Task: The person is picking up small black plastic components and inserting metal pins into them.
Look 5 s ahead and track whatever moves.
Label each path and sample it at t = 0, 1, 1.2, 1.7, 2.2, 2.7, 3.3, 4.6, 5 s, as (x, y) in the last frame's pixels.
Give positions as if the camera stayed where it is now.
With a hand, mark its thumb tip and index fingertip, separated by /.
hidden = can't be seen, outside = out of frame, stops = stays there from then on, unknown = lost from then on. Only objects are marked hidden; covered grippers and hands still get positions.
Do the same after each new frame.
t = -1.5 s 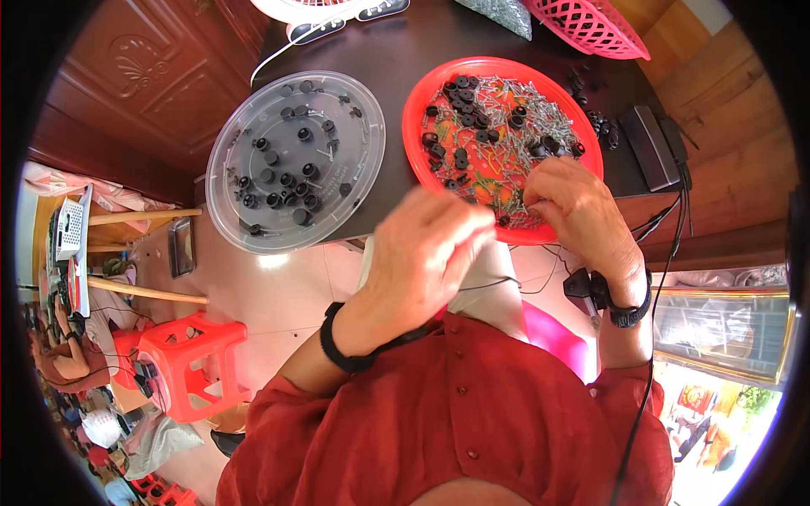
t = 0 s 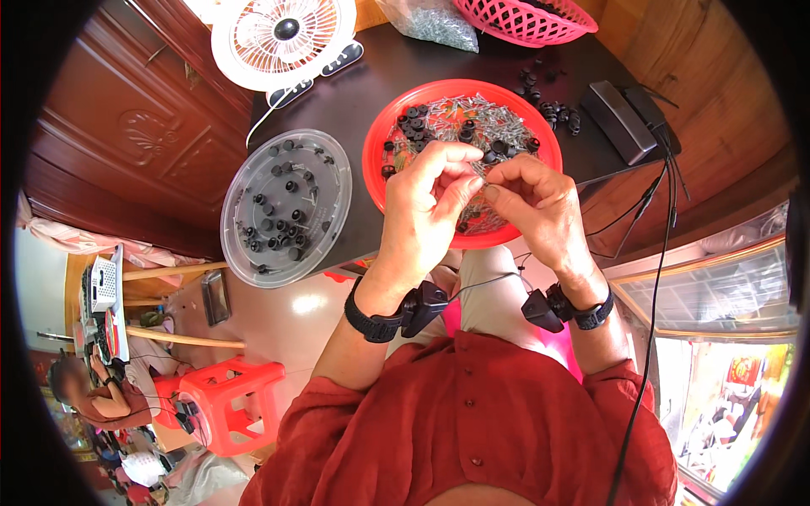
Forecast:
small black plastic cap: (485, 185) (500, 183) (508, 184) (506, 191) (503, 198) (494, 209) (507, 211) (549, 178) (519, 200)
thin metal pin: hidden (496, 173) (504, 175) hidden hidden hidden hidden (540, 174) (510, 197)
left hand: (478, 179)/(479, 159) (496, 182)/(492, 158) (507, 191)/(504, 158) (493, 192)/(493, 165) (499, 211)/(501, 182) (485, 216)/(489, 196) (503, 225)/(504, 200) (471, 176)/(471, 163) (458, 177)/(461, 164)
right hand: (490, 192)/(489, 181) (506, 190)/(508, 183) (515, 190)/(515, 184) (535, 195)/(533, 189) (518, 206)/(522, 200) (513, 215)/(522, 209) (527, 206)/(503, 216) (564, 182)/(553, 172) (529, 202)/(520, 192)

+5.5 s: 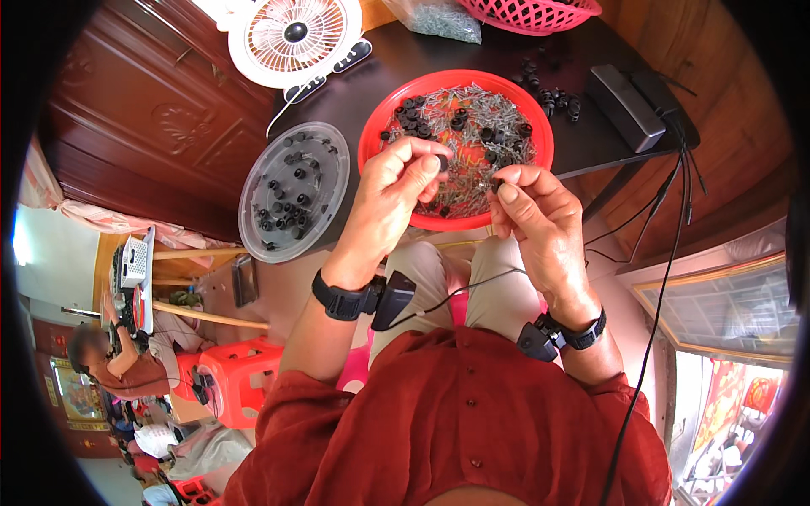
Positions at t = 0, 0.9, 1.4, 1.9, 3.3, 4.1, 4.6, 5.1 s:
small black plastic cap: (496, 185) (509, 179) (506, 182) (509, 178) (488, 197) (485, 198) (477, 204) (482, 198)
thin metal pin: (487, 182) (500, 177) hidden hidden (478, 197) hidden hidden hidden
round black plastic wheel: (440, 163) (450, 171) (431, 167) (417, 186) (464, 186) (470, 190) stops
left hand: (439, 162)/(446, 157) (448, 183)/(438, 176) (437, 174)/(437, 162) (420, 197)/(418, 176) (445, 186)/(460, 165) (455, 193)/(469, 170) (457, 203)/(463, 181) (464, 208)/(463, 179)
right hand: (504, 189)/(498, 177) (516, 186)/(514, 171) (511, 188)/(508, 173) (515, 187)/(512, 172) (490, 214)/(496, 196) (487, 212)/(491, 197) (486, 212)/(487, 202) (501, 199)/(494, 199)

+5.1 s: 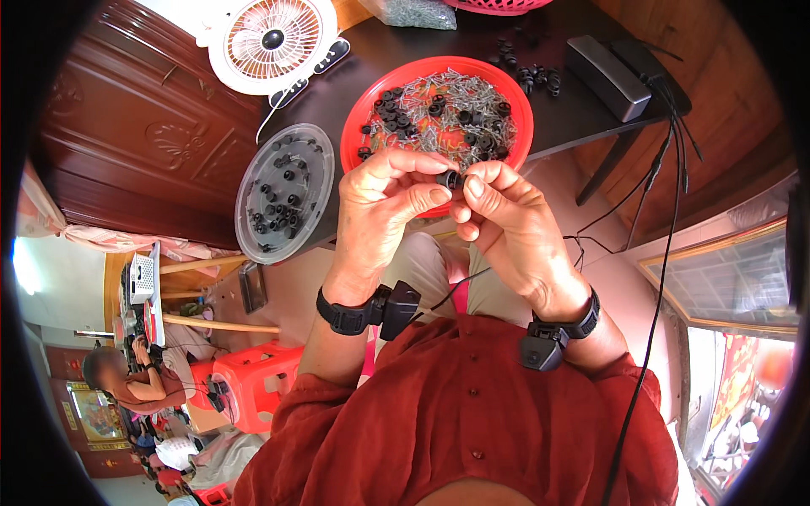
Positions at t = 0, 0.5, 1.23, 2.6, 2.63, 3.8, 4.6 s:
small black plastic cap: (458, 181) (463, 182) (464, 192) (445, 264) (445, 272) hidden hidden
round black plastic wheel: (448, 180) (452, 182) (455, 191) (442, 264) (441, 271) hidden hidden
left hand: (442, 193)/(438, 164) (450, 192)/(425, 131) (455, 198)/(435, 167) (438, 270)/(442, 258) (441, 275)/(447, 265) (388, 169)/(383, 156) (429, 154)/(432, 136)
right hand: (477, 180)/(470, 180) (483, 181)/(480, 184) (481, 192)/(478, 193) (522, 156)/(505, 147) (535, 150)/(519, 141) (432, 172)/(423, 165) (470, 150)/(464, 137)

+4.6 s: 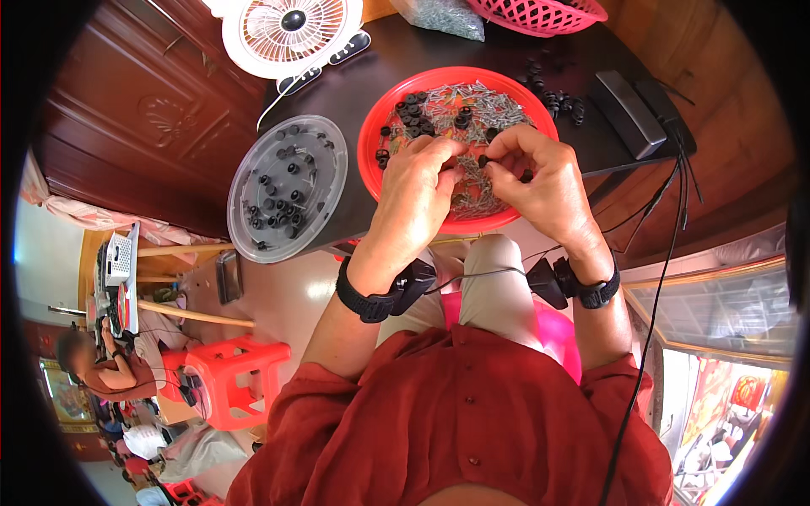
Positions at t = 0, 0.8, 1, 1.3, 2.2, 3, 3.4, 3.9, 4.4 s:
small black plastic cap: (483, 161) (561, 167) (570, 171) (563, 180) (523, 188) (531, 188) (532, 192) (518, 197) (516, 197)
left hand: (453, 166)/(458, 148) (426, 157)/(427, 141) (431, 166)/(431, 153) (426, 195)/(426, 180) (459, 162)/(455, 159) (439, 157)/(435, 144) (450, 176)/(455, 164) (441, 156)/(438, 151) (450, 151)/(455, 149)
right hand: (499, 170)/(495, 156) (579, 177)/(576, 160) (588, 172)/(577, 157) (576, 177)/(561, 165) (533, 189)/(526, 177) (540, 192)/(535, 180) (543, 195)/(536, 184) (529, 199)/(522, 187) (527, 199)/(520, 186)

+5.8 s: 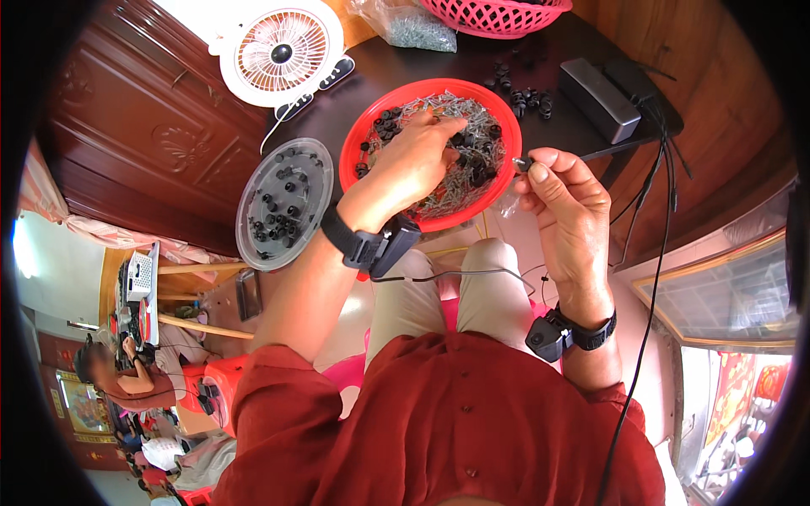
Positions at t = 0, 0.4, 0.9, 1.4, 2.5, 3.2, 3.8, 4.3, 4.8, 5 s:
small black plastic cap: (526, 164) (513, 165) (480, 178) (457, 204) (442, 219) (442, 218) (445, 218) (444, 219) (447, 227) (445, 233)
thin metal pin: (516, 161) (503, 163) (470, 178) (448, 203) hidden hidden hidden hidden hidden hidden
round black plastic wheel: hidden (445, 148) (439, 165) (433, 202) (433, 218) (433, 215) (435, 217) (435, 218) (438, 228) (438, 233)
left hand: (448, 153)/(456, 123) (443, 154)/(442, 141) (434, 168)/(444, 154) (429, 212)/(434, 184) (427, 226)/(429, 203) (427, 225)/(433, 199) (433, 225)/(434, 199) (433, 223)/(433, 200) (437, 235)/(439, 213) (436, 242)/(437, 221)
right hand: (537, 167)/(531, 155) (528, 166)/(522, 157) (492, 183)/(486, 170) (463, 212)/(462, 195) (450, 225)/(450, 214) (454, 219)/(449, 207) (460, 220)/(455, 212) (462, 221)/(456, 208) (456, 228)/(459, 219) (452, 233)/(455, 223)

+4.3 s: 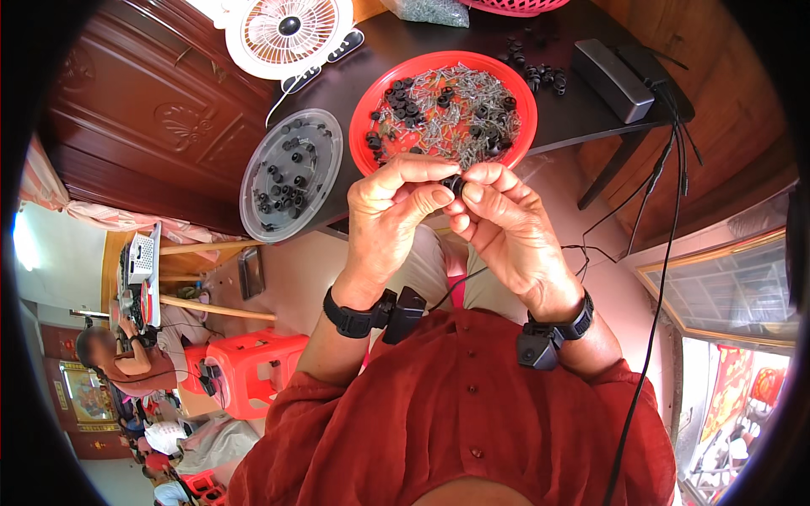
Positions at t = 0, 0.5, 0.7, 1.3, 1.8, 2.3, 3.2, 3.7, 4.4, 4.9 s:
small black plastic cap: hidden hidden hidden hidden hidden hidden (505, 141) (498, 143) (502, 141) (492, 152)
thin metal pin: hidden hidden hidden hidden hidden hidden hidden hidden (464, 137) (486, 155)
left hand: (447, 190)/(448, 166) (451, 203)/(454, 180) (450, 210)/(452, 187) (426, 225)/(429, 222) (448, 251)/(456, 242) (417, 174)/(415, 158) (430, 158)/(430, 152) (428, 136)/(432, 134) (457, 138)/(457, 128) (479, 163)/(473, 135)
right hand: (478, 188)/(472, 175) (472, 195)/(475, 186) (468, 200)/(471, 191) (511, 184)/(503, 187) (429, 160)/(417, 145) (459, 126)/(454, 116) (524, 136)/(500, 125) (514, 141)/(495, 133) (516, 142)/(499, 135) (511, 147)/(488, 139)

